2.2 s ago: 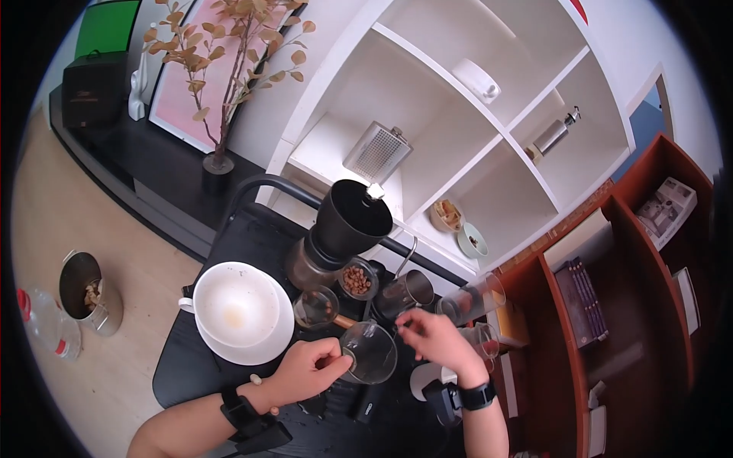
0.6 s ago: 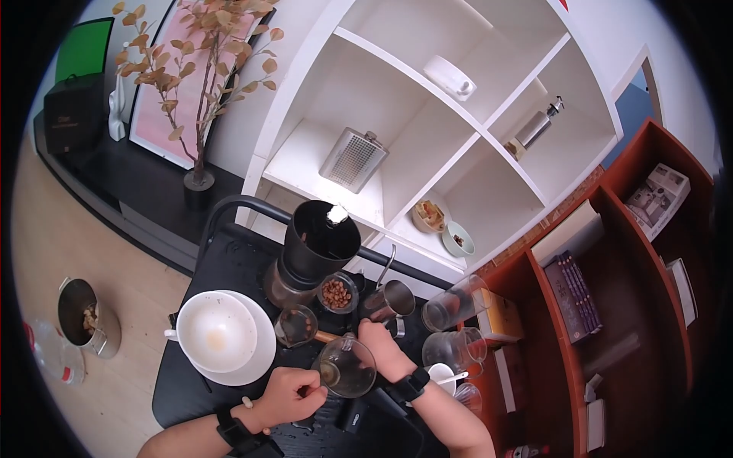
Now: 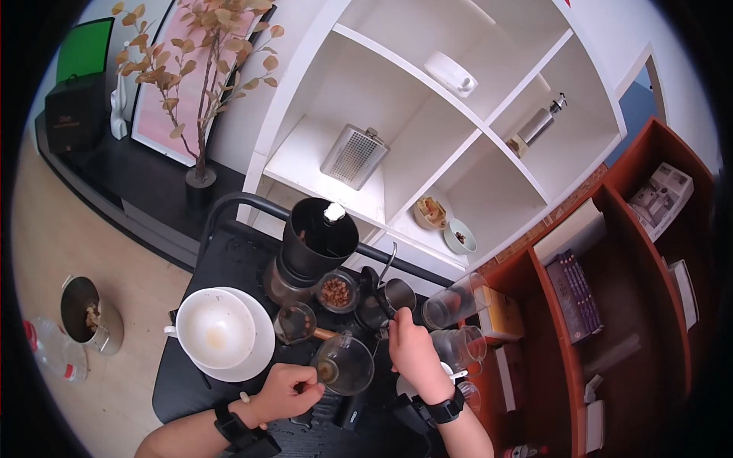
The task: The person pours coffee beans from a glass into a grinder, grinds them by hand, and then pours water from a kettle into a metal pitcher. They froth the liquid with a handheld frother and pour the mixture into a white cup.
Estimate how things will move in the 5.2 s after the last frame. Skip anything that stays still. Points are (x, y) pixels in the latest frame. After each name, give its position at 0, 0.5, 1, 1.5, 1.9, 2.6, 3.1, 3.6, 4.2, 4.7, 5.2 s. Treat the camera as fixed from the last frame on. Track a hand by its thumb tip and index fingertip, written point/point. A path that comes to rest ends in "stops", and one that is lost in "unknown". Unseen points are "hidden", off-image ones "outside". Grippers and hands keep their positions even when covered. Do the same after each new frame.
black long-handled coffee scoop: (373, 293) (366, 318) (357, 300) (385, 237) (374, 236) (373, 310) (357, 313) (362, 313) (365, 312) (388, 333) (379, 323)
right hand: (391, 323)/(397, 324) (379, 328)/(385, 324) (386, 326)/(385, 331) (423, 297)/(420, 298) (413, 297)/(415, 296) (407, 349)/(403, 349) (383, 345)/(388, 341) (386, 350)/(389, 346) (384, 350)/(381, 352) (410, 389)/(406, 381) (401, 378)/(397, 373)

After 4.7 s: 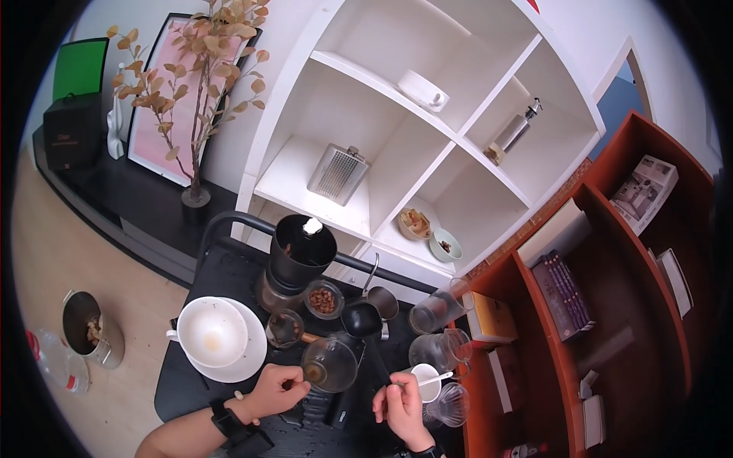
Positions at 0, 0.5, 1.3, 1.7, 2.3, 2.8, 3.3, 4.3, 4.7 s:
black long-handled coffee scoop: (366, 333) (359, 325) (343, 334) stops
black hand grinder top: (301, 251) (301, 251) (301, 251) (301, 251) (302, 249) (322, 251) (298, 253) (296, 255) (317, 235)
glass grinder jar: (277, 294) (277, 294) (277, 294) (277, 294) (275, 292) (278, 287) (276, 292) (278, 294) (280, 272)
right hand: (391, 386)/(387, 379) (382, 377)/(379, 372) (366, 378)/(373, 368) (355, 366)/(373, 332) (291, 259)/(329, 225) (313, 263)/(358, 229) (285, 278)/(335, 223) (291, 278)/(335, 224) (311, 274)/(369, 203)

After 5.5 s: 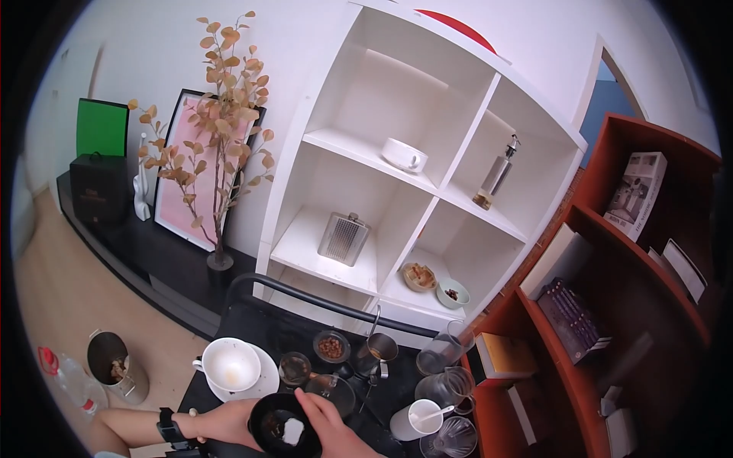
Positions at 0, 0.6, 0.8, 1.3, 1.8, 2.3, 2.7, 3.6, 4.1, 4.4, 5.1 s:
black hand grinder top: (282, 425) (291, 408) stops
left hand: (271, 450)/(280, 405) (291, 444)/(295, 380) (300, 442)/(302, 388) (304, 438)/(298, 386) (306, 435)/(297, 391) (297, 437)/(305, 394) (297, 439)/(305, 398) (296, 440)/(294, 389) (299, 437)/(294, 386) unknown
right hand: outside/(301, 391) (295, 426)/(302, 372) (284, 412)/(306, 412) (285, 409)/(310, 401) (283, 392)/(310, 398) (284, 393)/(302, 411) (277, 376)/(303, 409) (287, 426)/(304, 414) (282, 400)/(304, 403) (291, 378)/(311, 391) (286, 439)/(331, 381)

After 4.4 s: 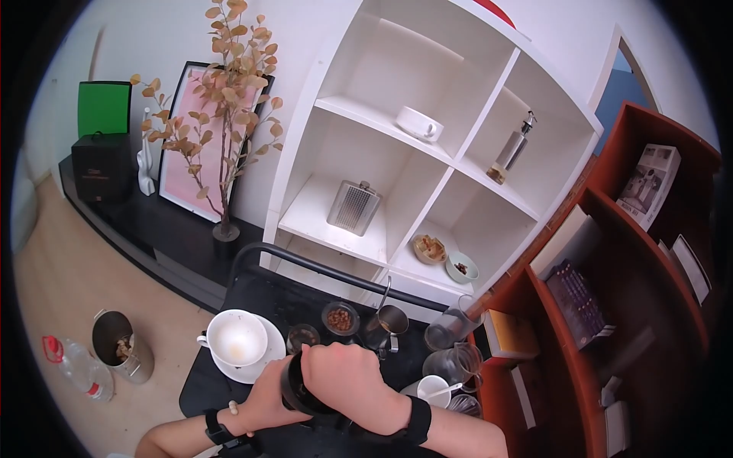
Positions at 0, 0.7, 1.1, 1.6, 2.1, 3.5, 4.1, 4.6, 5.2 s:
black hand grinder top: (309, 382) (310, 383) (318, 388) (400, 377) (411, 370) (349, 341) (304, 242) (282, 257) (284, 257)
glass grinder jar: hidden (282, 395) (285, 399) (297, 401) (284, 409) (288, 366) (277, 269) (270, 290) (274, 296)
right hand: (303, 354)/(324, 367) (296, 418)/(344, 356) (300, 425)/(349, 362) (420, 398)/(439, 339) (439, 398)/(448, 353) (343, 390)/(407, 324) (293, 266)/(336, 224) (279, 279)/(307, 235) (390, 339)/(405, 346)

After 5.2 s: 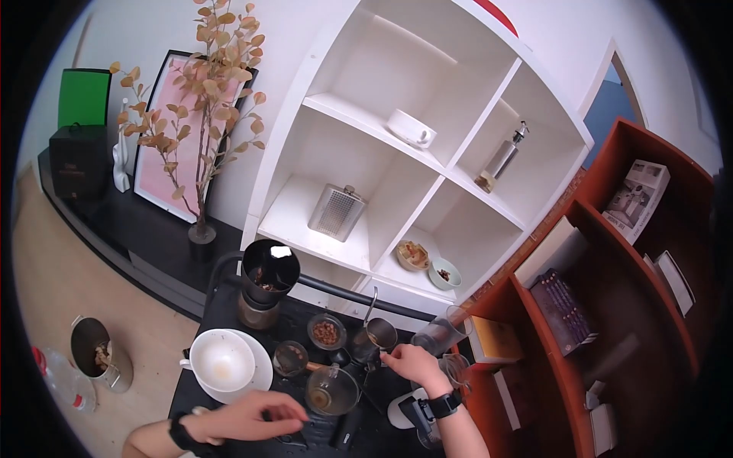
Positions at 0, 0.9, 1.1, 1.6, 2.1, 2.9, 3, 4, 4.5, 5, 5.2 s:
metal gooseneck kettle: (374, 340) (414, 350) (411, 377) (403, 380) (411, 375) (389, 331) (384, 330) (366, 335) stops
black handheld milk frother: (346, 431) (346, 431) (346, 431) (346, 431) (346, 431) (346, 431) (346, 431) (346, 431) (346, 427) (336, 421) (327, 426)
left hand: (297, 424)/(301, 416) (301, 413)/(306, 421) (299, 409)/(305, 417) (295, 405)/(301, 415) stops
right hand: (381, 354)/(395, 360) (438, 351)/(437, 354) (439, 369)/(440, 373) (434, 373)/(437, 374) (440, 370)/(442, 373) (414, 343)/(413, 344) (405, 342)/(404, 343) (372, 400)/(365, 394) (366, 389)/(362, 387) (374, 392)/(371, 390) (368, 400)/(365, 397)

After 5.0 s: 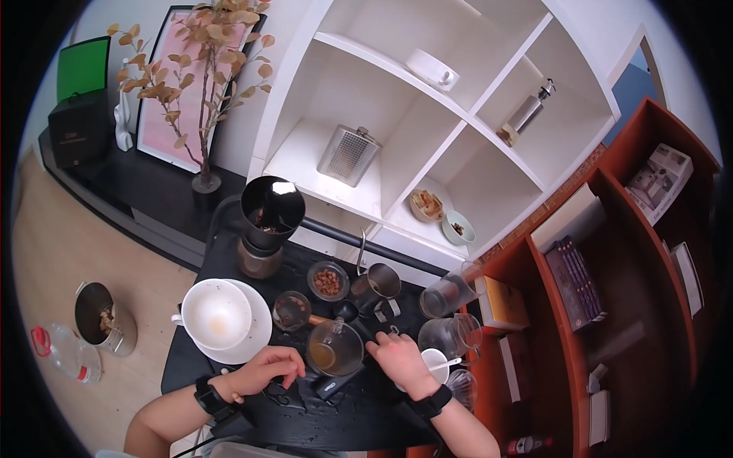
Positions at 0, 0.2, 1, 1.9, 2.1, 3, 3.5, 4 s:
black handheld milk frother: (337, 382) (327, 387) (317, 416) (379, 378) (379, 373) (375, 351) (382, 348) (443, 383)
right hand: (380, 352)/(376, 349) (372, 360)/(369, 356) (331, 414)/(320, 397) (363, 383)/(379, 360) (362, 382)/(376, 361) (357, 367)/(374, 344) (369, 363)/(380, 349) (426, 406)/(459, 361)

